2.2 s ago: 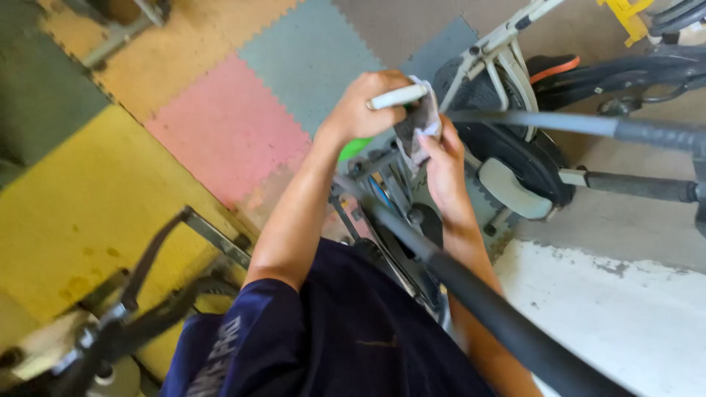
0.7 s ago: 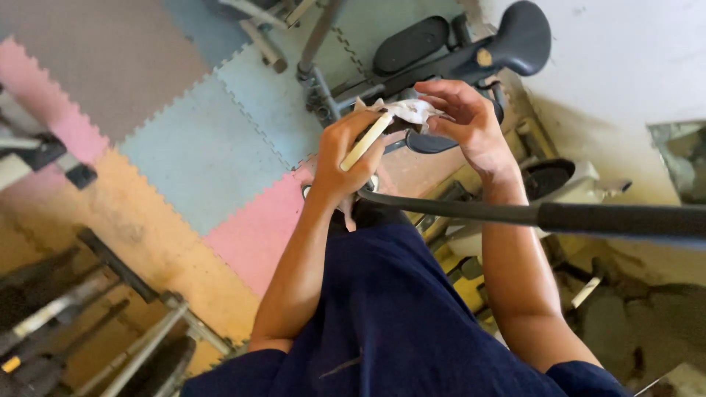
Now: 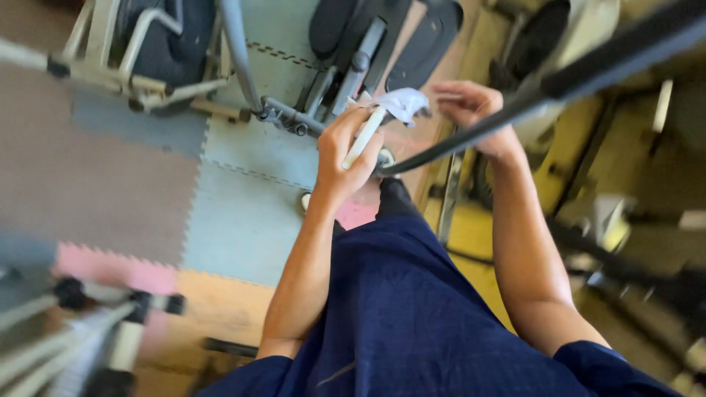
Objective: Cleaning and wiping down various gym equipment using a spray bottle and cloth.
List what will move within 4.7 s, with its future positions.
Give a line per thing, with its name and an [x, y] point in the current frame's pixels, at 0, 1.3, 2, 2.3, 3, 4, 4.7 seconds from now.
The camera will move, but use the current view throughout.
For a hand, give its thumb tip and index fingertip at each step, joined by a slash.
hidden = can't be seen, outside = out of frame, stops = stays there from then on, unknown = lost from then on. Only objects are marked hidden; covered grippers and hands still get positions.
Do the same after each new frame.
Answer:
green spray bottle with white trigger head: [361, 143] [301, 150] [307, 150] [325, 160] [370, 190] [291, 214] [233, 158]
stained white cloth: [399, 105] [323, 130] [329, 133] [341, 139] [381, 162] [351, 167] [314, 131]
left hand: [375, 132]/[376, 111] [311, 139]/[308, 130] [318, 146]/[315, 128] [333, 155]/[329, 139] [380, 181]/[380, 168] [297, 200]/[297, 181] [252, 156]/[265, 149]
right hand: [444, 108]/[437, 88] [327, 158]/[343, 127] [340, 160]/[345, 134] [348, 163]/[355, 134] [384, 185]/[383, 160] [349, 186]/[349, 166] [336, 133]/[316, 110]

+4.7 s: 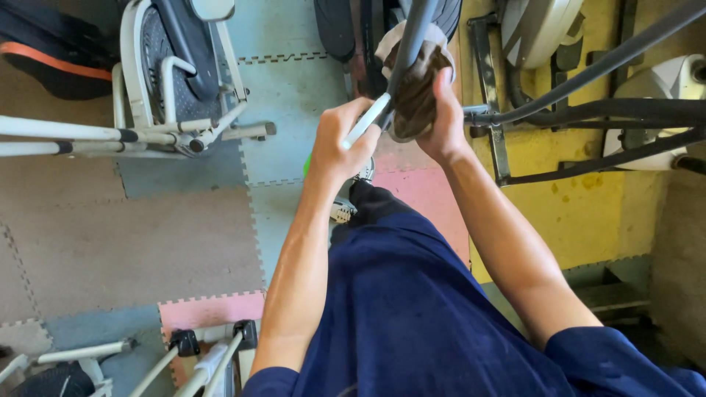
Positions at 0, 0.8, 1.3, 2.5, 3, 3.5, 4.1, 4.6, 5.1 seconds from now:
green spray bottle with white trigger head: [353, 133] [394, 68] [379, 76] [331, 159] [377, 109] [495, 20] [473, 68] [448, 73] outside
stained white cloth: [415, 79] outside [417, 89] [371, 86] [412, 101] outside outside outside outside
left hand: [373, 123]/[379, 113] [419, 40]/outside [393, 54]/[397, 7] [349, 152]/[359, 118] [386, 96]/[385, 54] outside [490, 34]/outside [469, 40]/outside outside
right hand: [444, 69]/[408, 59] outside [401, 92]/[411, 61] [379, 95]/[378, 80] [405, 152]/[395, 139] outside outside outside outside

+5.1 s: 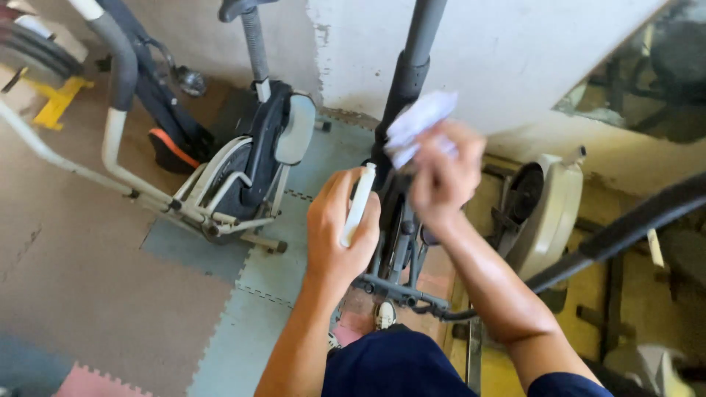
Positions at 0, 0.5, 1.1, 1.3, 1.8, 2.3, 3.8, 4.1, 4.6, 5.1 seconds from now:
green spray bottle with white trigger head: [355, 210] [376, 193] [368, 191] [365, 190] [332, 214] [311, 266] [329, 340] [350, 341] [352, 347] [345, 330]
stained white cloth: [419, 126] [385, 152] [387, 158] [388, 108] [368, 209] [362, 191] [368, 299] [372, 280] [362, 269] [382, 289]
left hand: [371, 195]/[366, 170] [385, 177]/[378, 157] [379, 178]/[372, 158] [377, 176]/[369, 155] [339, 204]/[337, 185] [323, 256]/[323, 241] [341, 319]/[340, 304] [363, 322]/[355, 307] [361, 325]/[353, 314] [352, 316]/[349, 304]
right hand: [428, 150]/[420, 145] [384, 163]/[372, 153] [392, 169]/[376, 149] [414, 102]/[376, 76] [372, 223]/[379, 193] [352, 228]/[335, 215] [370, 302]/[363, 300] [369, 264]/[369, 264] [369, 277]/[364, 273] [390, 298]/[385, 290]

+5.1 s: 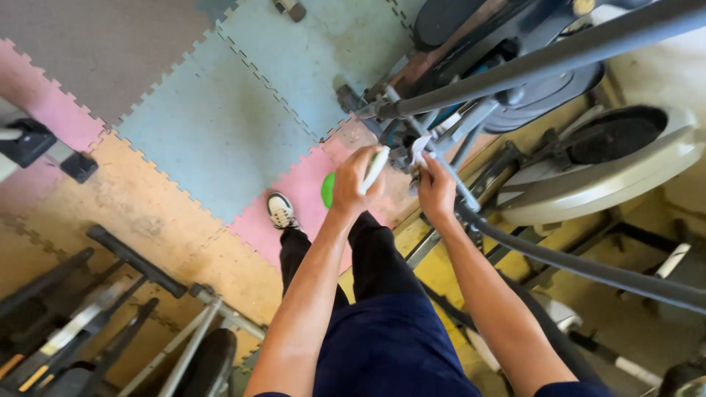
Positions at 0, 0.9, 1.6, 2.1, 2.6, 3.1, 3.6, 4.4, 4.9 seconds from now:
green spray bottle with white trigger head: [356, 179] [321, 165] [314, 159] [314, 148] [310, 157] [341, 151] [324, 153] [322, 143] [325, 152]
stained white cloth: [420, 151] [370, 108] [366, 101] [368, 107] [350, 118] [358, 120] [365, 122] [363, 115] [378, 140]
left hand: [376, 167]/[381, 149] [336, 165]/[338, 147] [328, 154]/[328, 138] [328, 145]/[324, 128] [321, 153]/[318, 139] [360, 146]/[356, 136] [337, 145]/[338, 134] [332, 137]/[333, 127] [336, 145]/[338, 137]
right hand: [424, 168]/[423, 156] [363, 117]/[365, 108] [371, 122]/[368, 103] [355, 115]/[357, 105] [352, 130]/[348, 118] [342, 156]/[344, 154] [369, 120]/[371, 120] [356, 126]/[369, 113] [377, 154]/[376, 140]

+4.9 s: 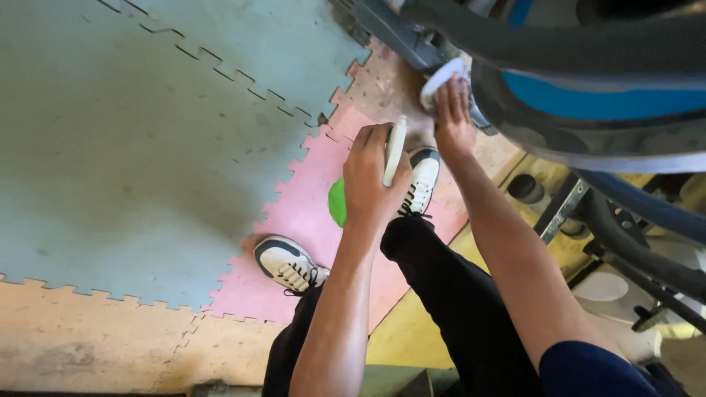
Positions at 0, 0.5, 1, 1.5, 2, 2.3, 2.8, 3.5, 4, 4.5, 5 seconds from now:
green spray bottle with white trigger head: [370, 174] [391, 181] [398, 184] [414, 168] [416, 170] [418, 180] [462, 255] [470, 275] [460, 279] [459, 271] [430, 274]
stained white cloth: [443, 82] [426, 47] [452, 78] [471, 19] [462, 45] [456, 62] [552, 238] [689, 100] [501, 88] [644, 98] [483, 59]
left hand: [396, 150]/[394, 125] [420, 158]/[418, 132] [431, 163]/[423, 135] [458, 154]/[449, 124] [458, 157]/[450, 126] [462, 164]/[453, 128] [537, 234]/[526, 217] [543, 257]/[533, 198] [537, 268]/[530, 205] [536, 268]/[528, 200] [499, 259]/[491, 204]
right hand: [443, 113]/[442, 83] [417, 77]/[429, 36] [443, 113]/[452, 78] [454, 45]/[468, 27] [461, 40]/[473, 19] [448, 94]/[452, 58] [554, 254]/[540, 223] [633, 164]/[647, 108] [451, 119]/[458, 96] [638, 150]/[685, 98] [456, 92]/[477, 53]

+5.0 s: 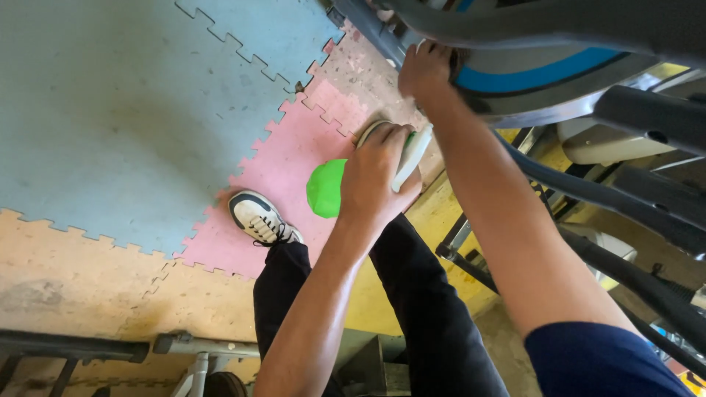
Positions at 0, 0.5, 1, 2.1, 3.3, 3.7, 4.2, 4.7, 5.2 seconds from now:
green spray bottle with white trigger head: [370, 174] [375, 174] [360, 174] [368, 169] [378, 156] [382, 154] [384, 150] [397, 152] [389, 149]
stained white cloth: [430, 49] [504, 65] hidden hidden [426, 73] [500, 79] [459, 63] [486, 98] hidden
left hand: [413, 164]/[409, 127] [419, 172]/[416, 129] [402, 166]/[404, 130] [406, 163]/[407, 123] [417, 146]/[419, 114] [422, 148]/[423, 112] [425, 150]/[422, 107] [440, 153]/[436, 108] [430, 148]/[424, 104]
right hand: [409, 72]/[427, 44] [500, 98]/[526, 66] [415, 60]/[429, 42] [409, 70]/[423, 48] [391, 92]/[400, 74] [507, 116]/[521, 86] [418, 90]/[441, 60] [491, 130]/[488, 98] [402, 112]/[403, 92]

